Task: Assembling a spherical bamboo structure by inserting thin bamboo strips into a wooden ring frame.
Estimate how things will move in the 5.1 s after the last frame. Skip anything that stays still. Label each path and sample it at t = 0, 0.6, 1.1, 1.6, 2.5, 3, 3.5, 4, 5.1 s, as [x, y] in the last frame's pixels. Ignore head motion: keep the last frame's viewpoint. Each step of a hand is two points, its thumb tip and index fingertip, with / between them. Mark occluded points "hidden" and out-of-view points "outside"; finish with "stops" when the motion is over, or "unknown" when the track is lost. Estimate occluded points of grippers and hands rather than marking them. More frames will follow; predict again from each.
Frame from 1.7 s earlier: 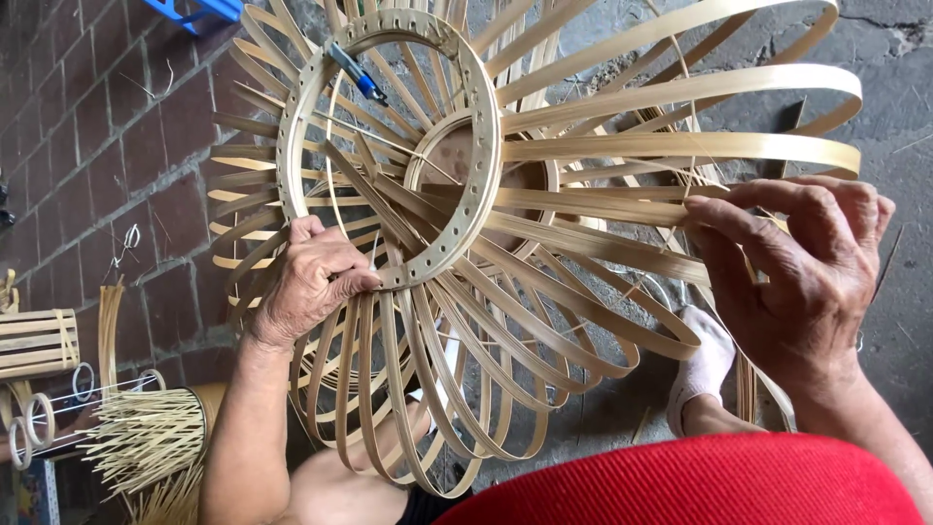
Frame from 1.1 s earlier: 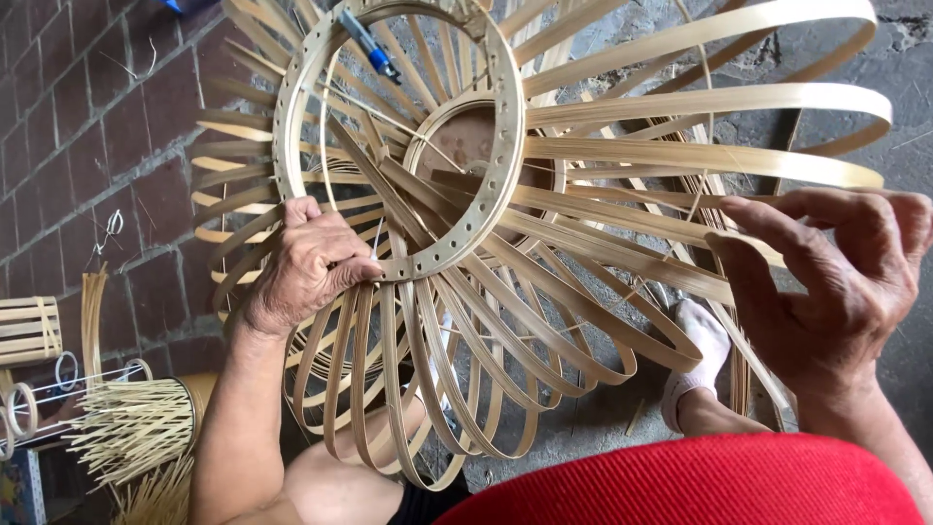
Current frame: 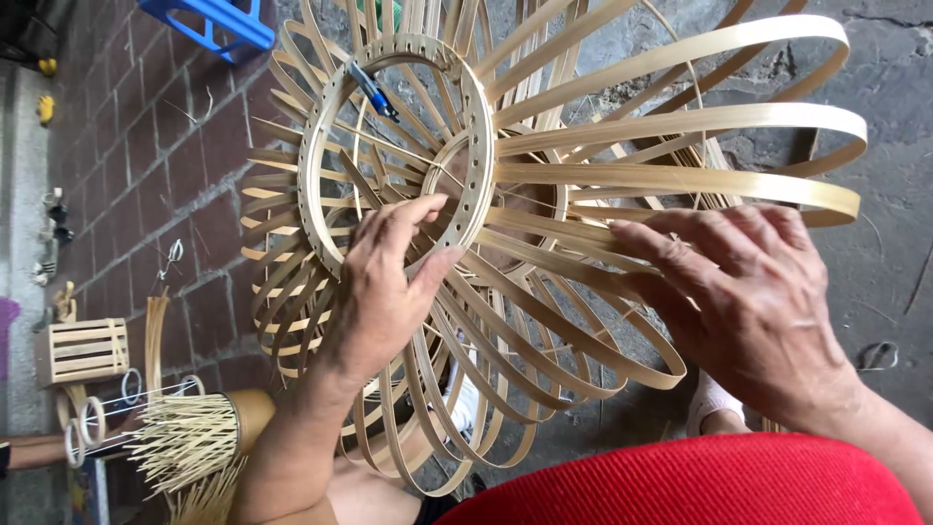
spherical bamboo frame with wooden rings: [478, 201] [507, 197] stops
thin bamboo strip: [605, 277] hidden hidden hidden hidden hidden hidden [570, 260] [625, 276]
left hand: [459, 255]/[439, 201] [484, 253]/[485, 214] [479, 250]/[480, 213] [481, 251]/[482, 216] [488, 257]/[488, 215] [488, 258]/[486, 216] [487, 259]/[485, 220] [484, 257]/[487, 217] [486, 265]/[477, 216]
right hand: [630, 284]/[628, 228] [669, 290]/[651, 241] [656, 272]/[639, 220] [620, 270]/[611, 225] [615, 253]/[609, 215] [613, 248]/[600, 216] [608, 258]/[593, 220] [620, 321]/[588, 265] [656, 340]/[641, 282]

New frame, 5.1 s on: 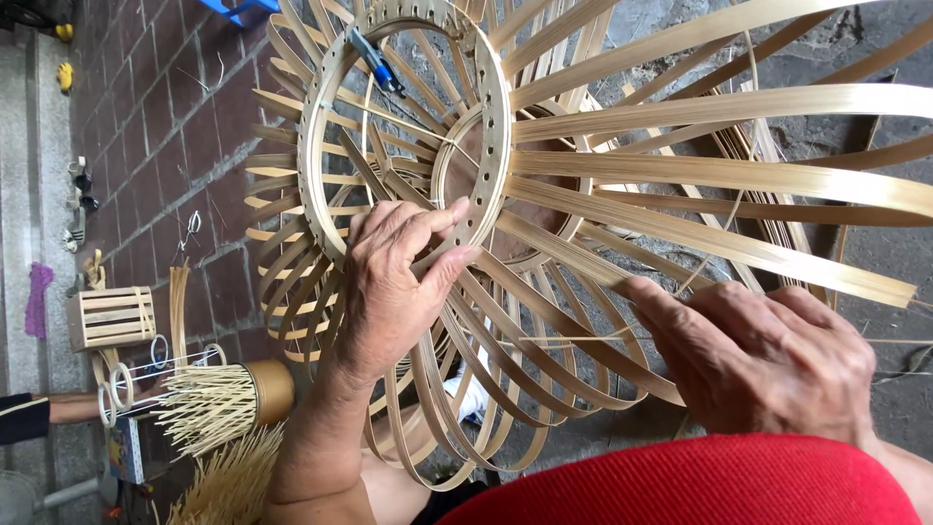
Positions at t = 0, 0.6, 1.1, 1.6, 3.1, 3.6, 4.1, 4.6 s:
thin bamboo strip: [612, 277] [663, 287] [642, 283] [639, 280] [643, 284] [628, 291] stops
left hand: [475, 255]/[464, 205] [475, 256]/[465, 206] [470, 260]/[459, 206] [469, 256]/[458, 206] [470, 259]/[460, 206] [465, 257]/[455, 206] [466, 258]/[457, 207] [470, 259]/[486, 232]
right hand: [655, 335]/[638, 275] [709, 363]/[695, 300] [677, 335]/[672, 295] [665, 324]/[656, 283] [667, 324]/[662, 295] [652, 340]/[662, 306] [658, 336]/[654, 300] [663, 336]/[662, 292]

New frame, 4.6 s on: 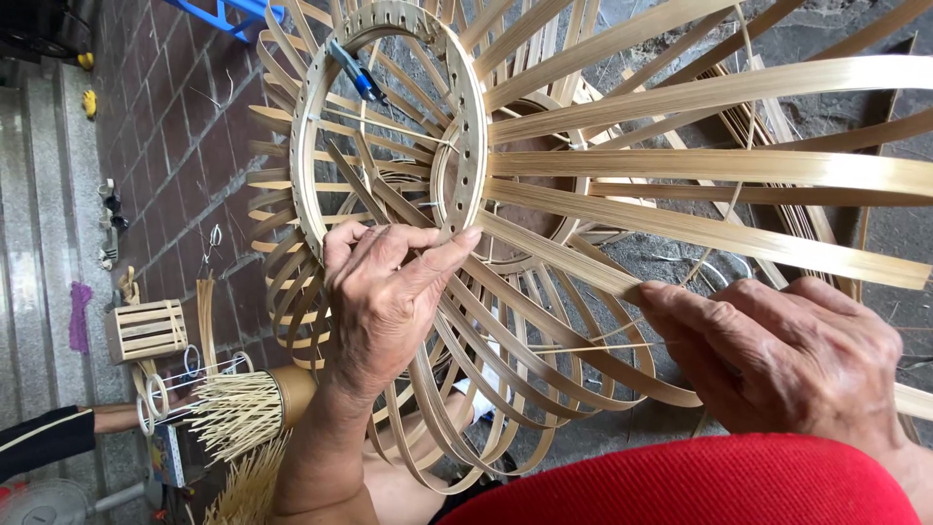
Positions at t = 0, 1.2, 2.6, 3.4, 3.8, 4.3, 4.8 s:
spherical bamboo frame with wooden rings: [488, 182] [481, 189] [497, 161] [511, 177] [509, 177] [490, 141] [509, 185]
thin bamboo strip: [618, 283] [628, 284] [758, 341] [759, 347] [764, 348] [754, 319] [729, 333]
left hand: [463, 259]/[475, 232] [444, 268]/[484, 234] [454, 265]/[474, 232] [469, 262]/[486, 231] [469, 257]/[486, 229] [426, 241]/[445, 209] [471, 252]/[494, 225]
right hand: [659, 331]/[655, 286] [659, 338]/[660, 295] outside [864, 372]/[889, 331] [932, 342]/outside [900, 391]/[907, 362] [895, 376]/[904, 360]

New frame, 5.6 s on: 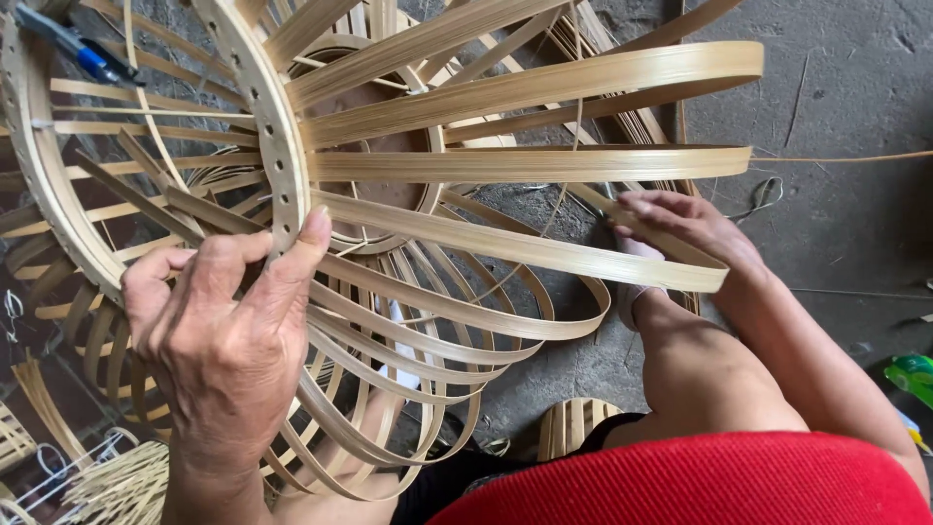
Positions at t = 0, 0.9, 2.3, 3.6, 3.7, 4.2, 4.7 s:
spherical bamboo frame with wooden rings: [321, 175] [375, 188] [377, 195] [371, 205] [369, 206] [362, 215] [361, 212]
thin bamboo strip: [663, 273] [673, 345] [663, 352] [638, 372] [637, 373] [628, 379] [623, 385]
left hand: [318, 256]/[323, 221] [321, 287]/[320, 258] [322, 288]/[326, 262] [293, 308]/[296, 282] [286, 317]/[291, 284] stops
right hand: [648, 197]/[625, 197] [617, 236]/[593, 211] [605, 234]/[580, 214] [543, 229]/[533, 232] [542, 232]/[530, 233] [537, 235]/[525, 233] [528, 235]/[518, 230]

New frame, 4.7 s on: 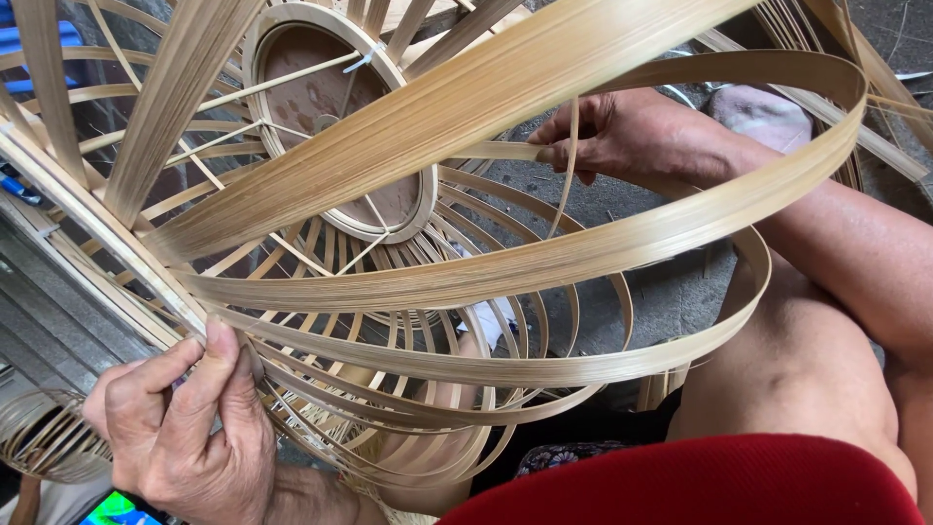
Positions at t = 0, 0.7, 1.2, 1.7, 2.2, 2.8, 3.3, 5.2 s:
spherical bamboo frame with wooden rings: [299, 219] [293, 221] [285, 222] [281, 225] [282, 227] [283, 219] [290, 215] [117, 334]
thin bamboo strip: [685, 347] [686, 337] [688, 333] [694, 358] [690, 367] [703, 366] [699, 375] outside
left hand: [247, 362]/[230, 341] [240, 360]/[216, 341] [231, 366]/[209, 346] [228, 360]/[194, 354] [230, 369]/[198, 356] [230, 361]/[205, 352] [236, 352]/[215, 349] [187, 385]/[99, 380]
right hand: [543, 162]/[537, 151] [539, 161]/[527, 149] [525, 158]/[515, 155] [519, 161]/[508, 157] [516, 166]/[506, 160] [523, 151]/[520, 152] [512, 156]/[518, 151] [877, 219]/[843, 186]

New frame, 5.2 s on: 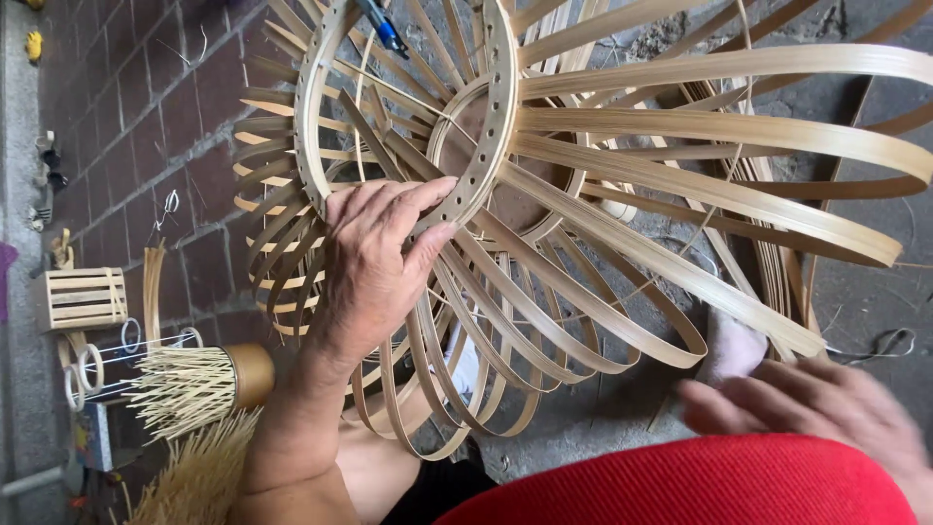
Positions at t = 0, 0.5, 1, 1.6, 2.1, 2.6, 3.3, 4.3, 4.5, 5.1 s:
left hand: [455, 233]/[447, 181] [466, 231]/[458, 197] [468, 234]/[459, 202] [461, 238]/[452, 201] [461, 238]/[451, 198] [462, 240]/[453, 190] [462, 240]/[450, 201] stops
right hand: [787, 431]/[772, 404] [590, 319]/[553, 279] [587, 312]/[555, 274] [605, 341]/[587, 290] [606, 331]/[583, 281] [603, 337]/[579, 279] [612, 343]/[580, 277] [632, 359]/[621, 293] stops

